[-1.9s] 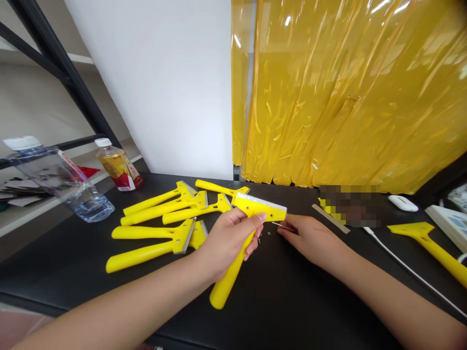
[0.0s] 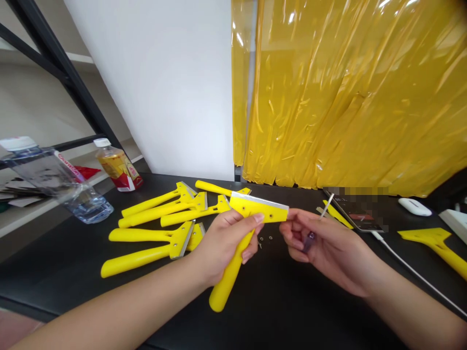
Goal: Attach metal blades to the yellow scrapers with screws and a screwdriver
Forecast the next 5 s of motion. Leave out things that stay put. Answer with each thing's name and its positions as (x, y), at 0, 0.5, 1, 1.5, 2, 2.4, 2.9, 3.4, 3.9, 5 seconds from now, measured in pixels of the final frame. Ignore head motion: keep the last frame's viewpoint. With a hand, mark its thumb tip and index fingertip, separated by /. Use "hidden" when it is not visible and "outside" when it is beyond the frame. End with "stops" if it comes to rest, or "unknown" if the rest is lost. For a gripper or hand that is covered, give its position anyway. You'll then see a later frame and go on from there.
yellow scraper with metal blade: (242, 241) (237, 235) (236, 243) (237, 242) (235, 243) (235, 242) (235, 247) (235, 249) (236, 251) (235, 246)
small screwdriver: (314, 229) (300, 213) (289, 222) (289, 223) (294, 226) (292, 228) (319, 218) (311, 226) (303, 234) (299, 227)
small silver screw: hidden hidden (260, 245) (260, 245) (266, 248) (265, 248) (265, 216) (262, 218) stops
left hand: (265, 213)/(256, 233) (256, 205)/(251, 224) (261, 209)/(253, 228) (261, 209)/(253, 227) (263, 213)/(253, 225) (261, 210)/(253, 225) (261, 215)/(251, 230) (264, 217)/(253, 232) (264, 220)/(253, 235) (260, 214)/(252, 229)
right hand: (300, 214)/(286, 220) (293, 216)/(291, 210) (287, 213)/(287, 220) (288, 214)/(288, 221) (290, 220)/(293, 227) (289, 225)/(290, 230) (322, 219)/(319, 212) (313, 231)/(310, 224) (306, 242)/(300, 238) (301, 232)/(307, 230)

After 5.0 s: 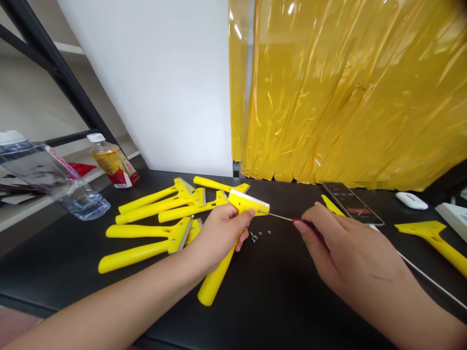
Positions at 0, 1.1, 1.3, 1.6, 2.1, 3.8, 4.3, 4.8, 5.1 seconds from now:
yellow scraper with metal blade: (232, 241) (231, 240) (231, 241) (230, 242) (231, 242) (277, 274) (240, 214) (270, 265) (269, 265)
small silver screw: (258, 212) (258, 213) (257, 214) (257, 215) (258, 214) (289, 238) (266, 209) (306, 270) (304, 271)
left hand: (257, 209)/(249, 224) (257, 211)/(245, 228) (257, 211)/(247, 228) (258, 212)/(246, 228) (257, 212)/(245, 229) (262, 264)/(292, 245) (253, 217)/(263, 222) (289, 246)/(292, 260) (293, 248)/(284, 245)

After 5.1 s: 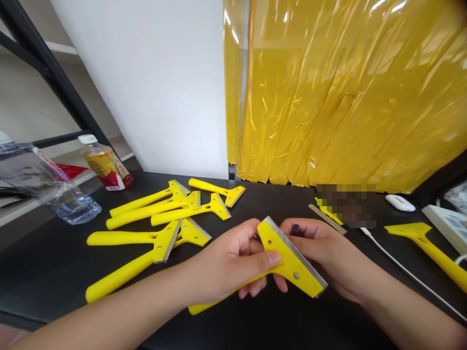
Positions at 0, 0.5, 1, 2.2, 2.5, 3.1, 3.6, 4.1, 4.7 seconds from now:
yellow scraper with metal blade: (263, 269) (258, 265) (251, 245) (238, 227) (237, 228) (237, 227) (228, 231) (235, 248) (241, 254)
small screwdriver: (296, 229) (299, 230) hidden (279, 230) (278, 230) (279, 229) (291, 222) (303, 212) (296, 215)
small silver screw: (296, 275) (291, 267) (282, 237) (264, 213) (264, 213) (264, 211) (254, 211) (268, 231) (276, 241)
small silver screw: hidden hidden hidden (245, 242) (245, 242) (246, 238) (254, 233) (256, 222) (253, 223)
left hand: (286, 252)/(278, 249) (280, 247)/(269, 242) (267, 220)/(261, 224) (251, 203)/(245, 211) (251, 203)/(244, 211) (250, 202)/(243, 209) (240, 202)/(238, 208) (252, 218)/(250, 221) (255, 222)/(258, 229)
right hand: (279, 234)/(281, 250) (281, 231)/(267, 241) (292, 215)/(273, 221) (276, 226)/(278, 232) (275, 226)/(278, 234) (279, 224)/(280, 231) (291, 216)/(292, 221) (311, 204)/(306, 208) (304, 208)/(299, 210)

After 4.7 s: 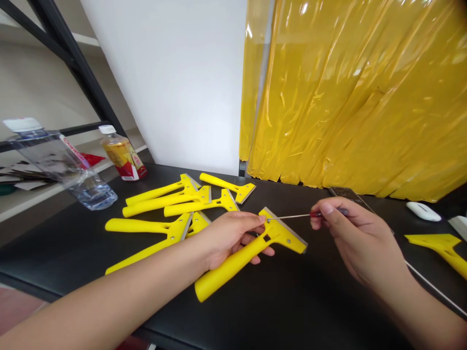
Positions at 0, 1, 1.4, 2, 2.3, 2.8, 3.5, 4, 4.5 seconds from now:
yellow scraper with metal blade: (252, 250) (252, 248) (251, 249) (248, 232) (249, 221) (250, 216) (246, 211) stops
small screwdriver: (312, 215) (311, 216) (311, 225) (304, 225) (297, 228) (297, 227) (298, 224) stops
small silver screw: (289, 240) (288, 240) (287, 239) (277, 217) hidden hidden hidden hidden hidden
small silver screw: (269, 220) (268, 219) (268, 221) (265, 206) (261, 202) stops
left hand: (268, 219)/(270, 227) (269, 218)/(269, 224) (271, 219)/(270, 223) (266, 204)/(262, 217) (262, 202)/(262, 211) (262, 206)/(261, 212) (257, 205)/(252, 216) stops
right hand: (322, 208)/(316, 210) (318, 209)/(313, 214) (315, 223)/(313, 226) (307, 236)/(307, 232) (303, 239)/(302, 237) (302, 238)/(302, 229) (302, 234)/(303, 225) (300, 233)/(303, 224) (297, 229)/(296, 239)

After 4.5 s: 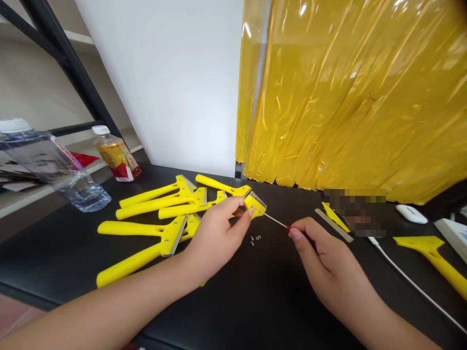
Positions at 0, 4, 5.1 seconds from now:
small screwdriver: (287, 227) hidden (307, 223)
yellow scraper body: (436, 258) (323, 231) (246, 252)
left hand: (250, 211)/(250, 219) (300, 237)/(285, 200) (263, 216)/(266, 238)
right hand: (290, 233)/(289, 243) (295, 251)/(300, 255) (314, 224)/(309, 216)

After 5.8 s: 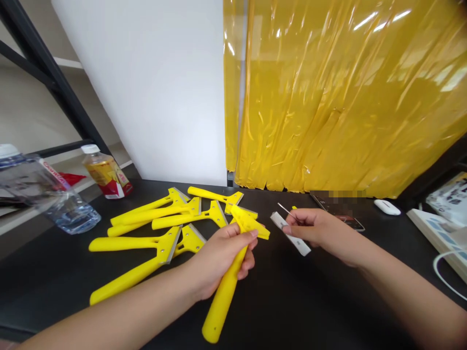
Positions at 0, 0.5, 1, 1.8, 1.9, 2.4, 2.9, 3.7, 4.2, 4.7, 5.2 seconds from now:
small screwdriver: (287, 211) (280, 232) (274, 237) (298, 204) (300, 211) (296, 214) (282, 209) (276, 223) stops
yellow scraper body: (233, 267) (244, 284) (240, 291) (236, 280) (237, 281) (235, 283) (235, 279) (238, 285) stops
metal blade: (290, 234) (280, 250) (278, 256) (269, 247) (270, 249) (270, 250) (265, 245) (276, 250) (284, 254) (283, 253) (271, 238)
yellow clamp plate: (295, 209) (295, 209) (295, 209) (299, 215) (300, 213) (291, 220) (278, 222) (269, 242) stops
left hand: (262, 230)/(252, 241) (278, 254)/(276, 266) (282, 267)/(272, 271) (275, 253)/(262, 264) (275, 253)/(262, 263) (274, 256)/(263, 264) (271, 247)/(261, 257) (273, 251)/(266, 254) (274, 249)/(263, 253) stops
right hand: (282, 230)/(292, 236) (270, 242)/(287, 251) (266, 248)/(287, 254) (294, 212)/(297, 221) (296, 216)/(304, 219) (293, 226)/(301, 225) (280, 223)/(278, 223) (266, 240)/(279, 247) (269, 233)/(275, 247) (267, 237)/(276, 245) (267, 237)/(276, 246)

